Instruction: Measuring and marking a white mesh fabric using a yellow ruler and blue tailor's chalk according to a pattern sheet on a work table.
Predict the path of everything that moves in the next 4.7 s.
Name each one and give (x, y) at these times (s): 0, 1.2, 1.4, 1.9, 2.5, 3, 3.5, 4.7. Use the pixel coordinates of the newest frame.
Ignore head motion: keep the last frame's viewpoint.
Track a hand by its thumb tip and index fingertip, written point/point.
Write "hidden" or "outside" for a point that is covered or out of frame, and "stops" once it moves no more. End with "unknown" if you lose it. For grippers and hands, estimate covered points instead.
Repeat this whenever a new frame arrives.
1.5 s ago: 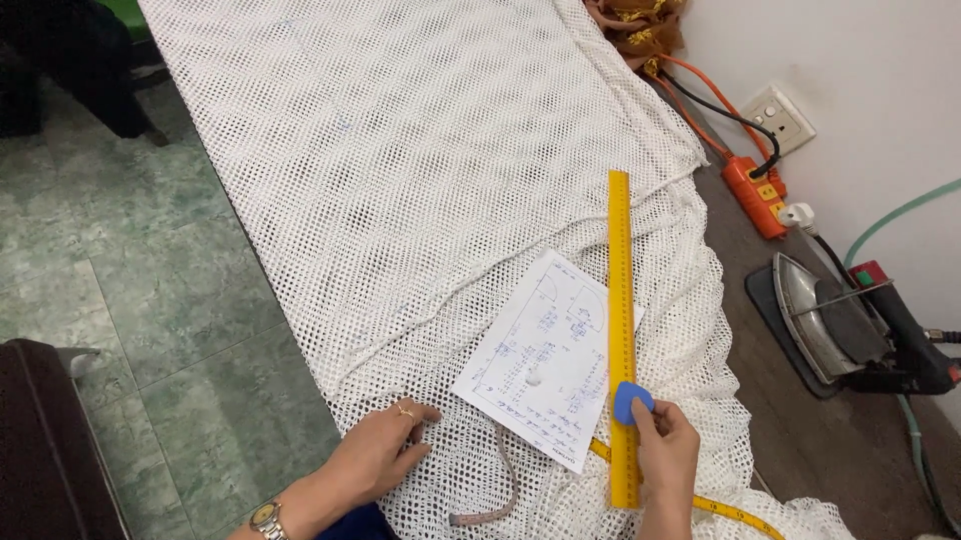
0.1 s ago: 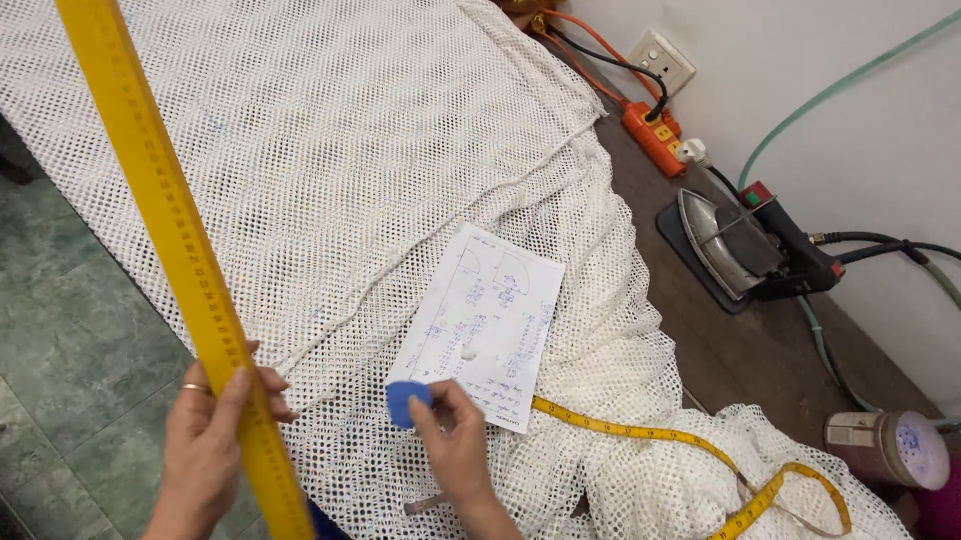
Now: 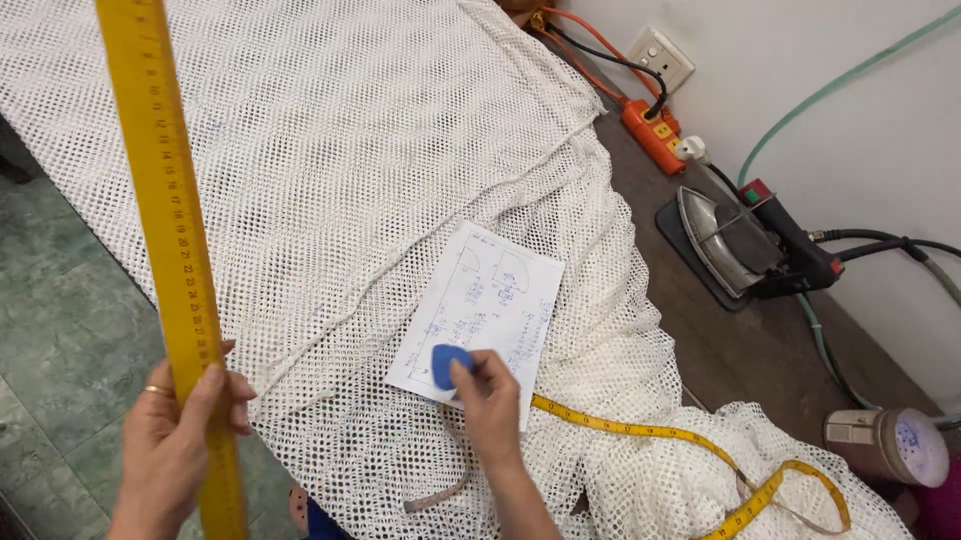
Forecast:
yellow ruler: (180, 270) (333, 377) (344, 386) (359, 400) (360, 400) (359, 397) (361, 395) (368, 395)
blue tailor's chalk: (451, 366) (523, 316) stops
left hand: (219, 372)/(232, 353) (296, 461)/(296, 441) (303, 469)/(300, 448) (312, 485)/(305, 460) (313, 484)/(303, 459) (314, 480)/(304, 457) (314, 475)/(307, 456) (318, 473)/(310, 450)
right hand: (452, 368)/(452, 372) (524, 316)/(525, 325) (525, 315)/(526, 324) (524, 314)/(525, 324) (525, 314)/(526, 325) (525, 314)/(526, 325) (525, 313)/(525, 324) (527, 311)/(531, 310)

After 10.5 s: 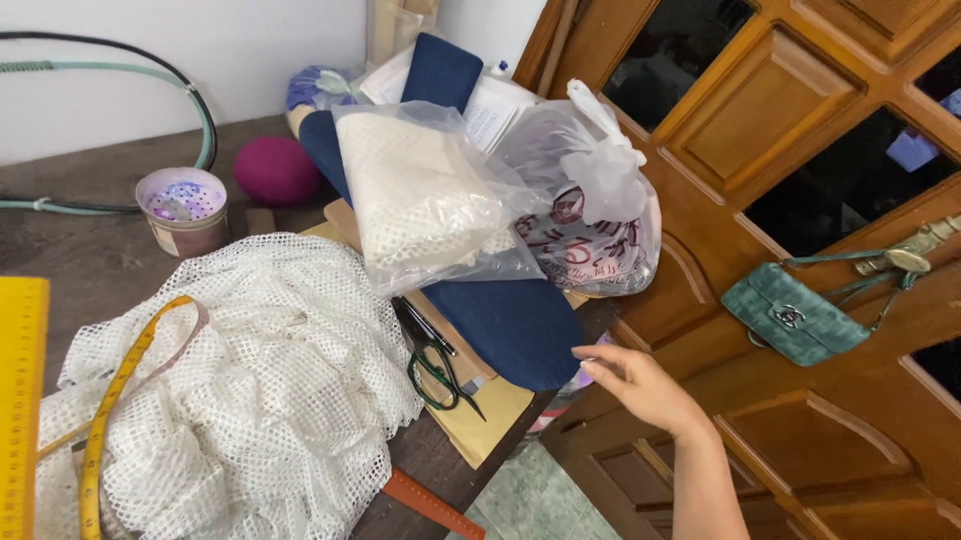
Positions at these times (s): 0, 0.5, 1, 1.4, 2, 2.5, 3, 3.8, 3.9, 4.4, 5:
right hand: (585, 366)/(571, 351) (467, 335)/(451, 327) (348, 398)/(332, 402) (254, 455)/(235, 466) outside outside outside outside outside outside outside

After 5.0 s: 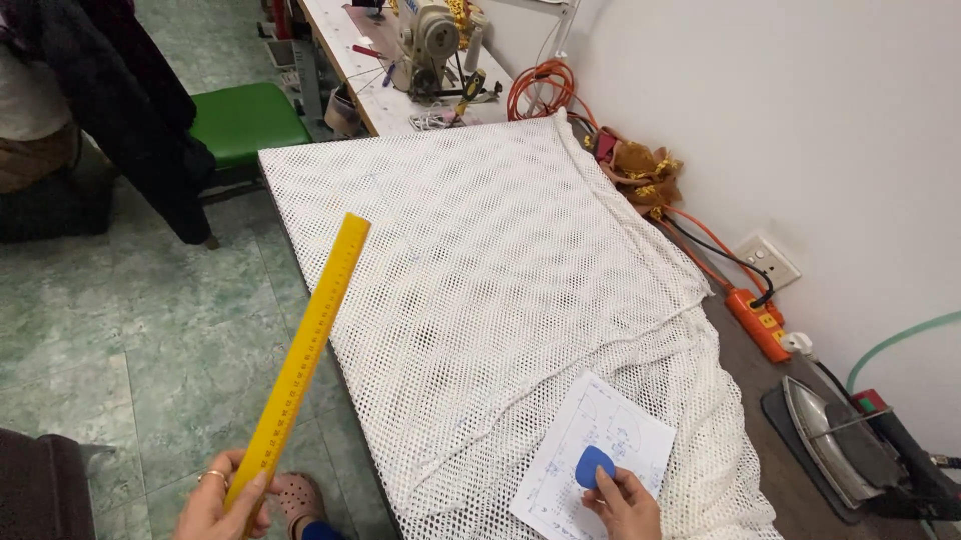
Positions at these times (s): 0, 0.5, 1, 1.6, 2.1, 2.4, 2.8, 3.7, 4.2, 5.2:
yellow ruler: (288, 393) (316, 416) (323, 420) (335, 424) (340, 423) (350, 430) (352, 435) (342, 450) (321, 444) (165, 183)
blue tailor's chalk: (595, 468) (595, 474) (590, 475) (592, 479) (590, 480) (593, 483) (591, 484) (587, 485) (565, 461) (463, 320)
left hand: (263, 471)/(267, 464) (287, 479)/(281, 471) (296, 482)/(293, 472) (307, 482)/(303, 469) (305, 487)/(294, 472) (311, 495)/(305, 475) (315, 499)/(306, 477) (317, 496)/(313, 484) (294, 498)/(290, 490) (181, 210)/(174, 216)
right hand: (599, 469)/(599, 472) (599, 475)/(599, 480) (592, 474)/(591, 480) (597, 477)/(594, 482) (596, 480)/(595, 483) (599, 484)/(597, 484) (597, 485)/(596, 487) (593, 484)/(593, 490) (568, 460)/(568, 465) (462, 307)/(462, 313)

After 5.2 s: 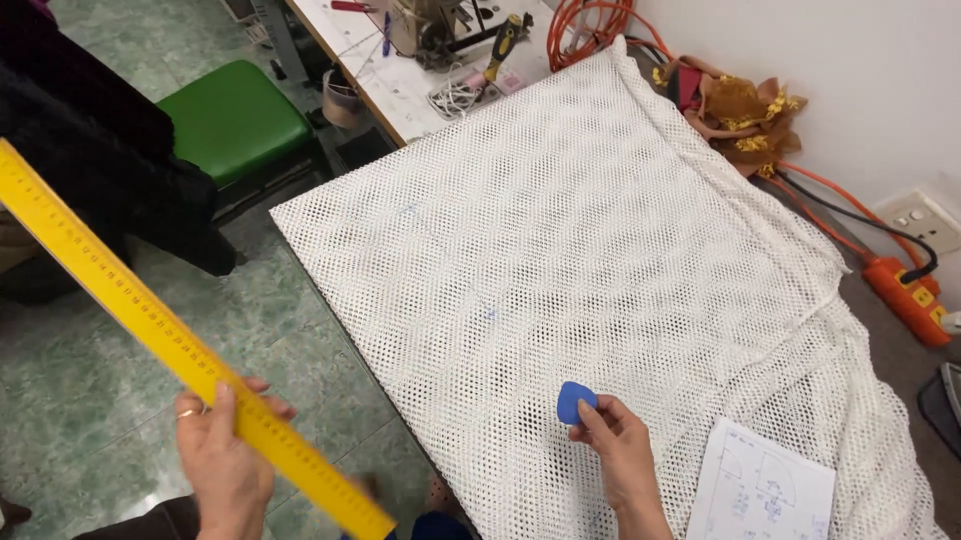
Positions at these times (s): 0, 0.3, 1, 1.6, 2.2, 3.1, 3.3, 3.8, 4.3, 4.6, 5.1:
yellow ruler: (192, 357) (288, 263) (364, 209) (427, 251) stops
blue tailor's chalk: (575, 403) (561, 417) (490, 360) (532, 384) (536, 385) (538, 390) (538, 389) (540, 390) stops
left hand: (223, 386)/(218, 395) (349, 308)/(337, 299) (304, 137)/(305, 144) (351, 155)/(350, 140) (360, 157)/(358, 139) stops
right hand: (579, 404)/(577, 403) (566, 418)/(560, 419) (488, 359)/(495, 358) (530, 384)/(537, 387) (539, 386)/(542, 389) (540, 390)/(544, 393) (541, 390)/(544, 393) (542, 391)/(546, 396) (545, 395)/(548, 402) stops

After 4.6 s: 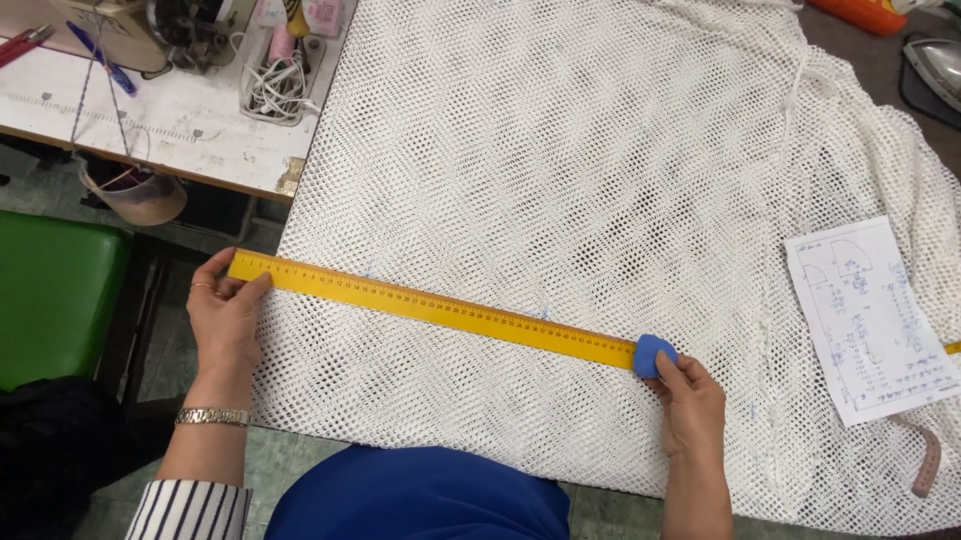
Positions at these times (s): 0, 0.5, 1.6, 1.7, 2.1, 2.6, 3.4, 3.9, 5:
yellow ruler: (444, 309) (444, 310) (434, 311) (436, 307) (430, 308) (428, 311) (427, 310) (428, 308) (381, 391)
blue tailor's chalk: (653, 355) (654, 357) (535, 288) (472, 277) (375, 263) (366, 272) (474, 297) (643, 350) (555, 384)
left hand: (268, 277)/(237, 254) (269, 278)/(239, 253) (387, 344)/(387, 304) (408, 354)/(407, 310) (413, 354)/(420, 313) (424, 368)/(427, 329) (476, 382)/(476, 330) (468, 362)/(480, 321) (443, 394)/(404, 393)
right hand: (659, 356)/(663, 359) (660, 357)/(665, 359) (535, 285)/(536, 284) (469, 276)/(473, 273) (378, 268)/(382, 263) (373, 277)/(373, 275) (480, 300)/(480, 300) (643, 360)/(650, 349) (561, 391)/(564, 395)

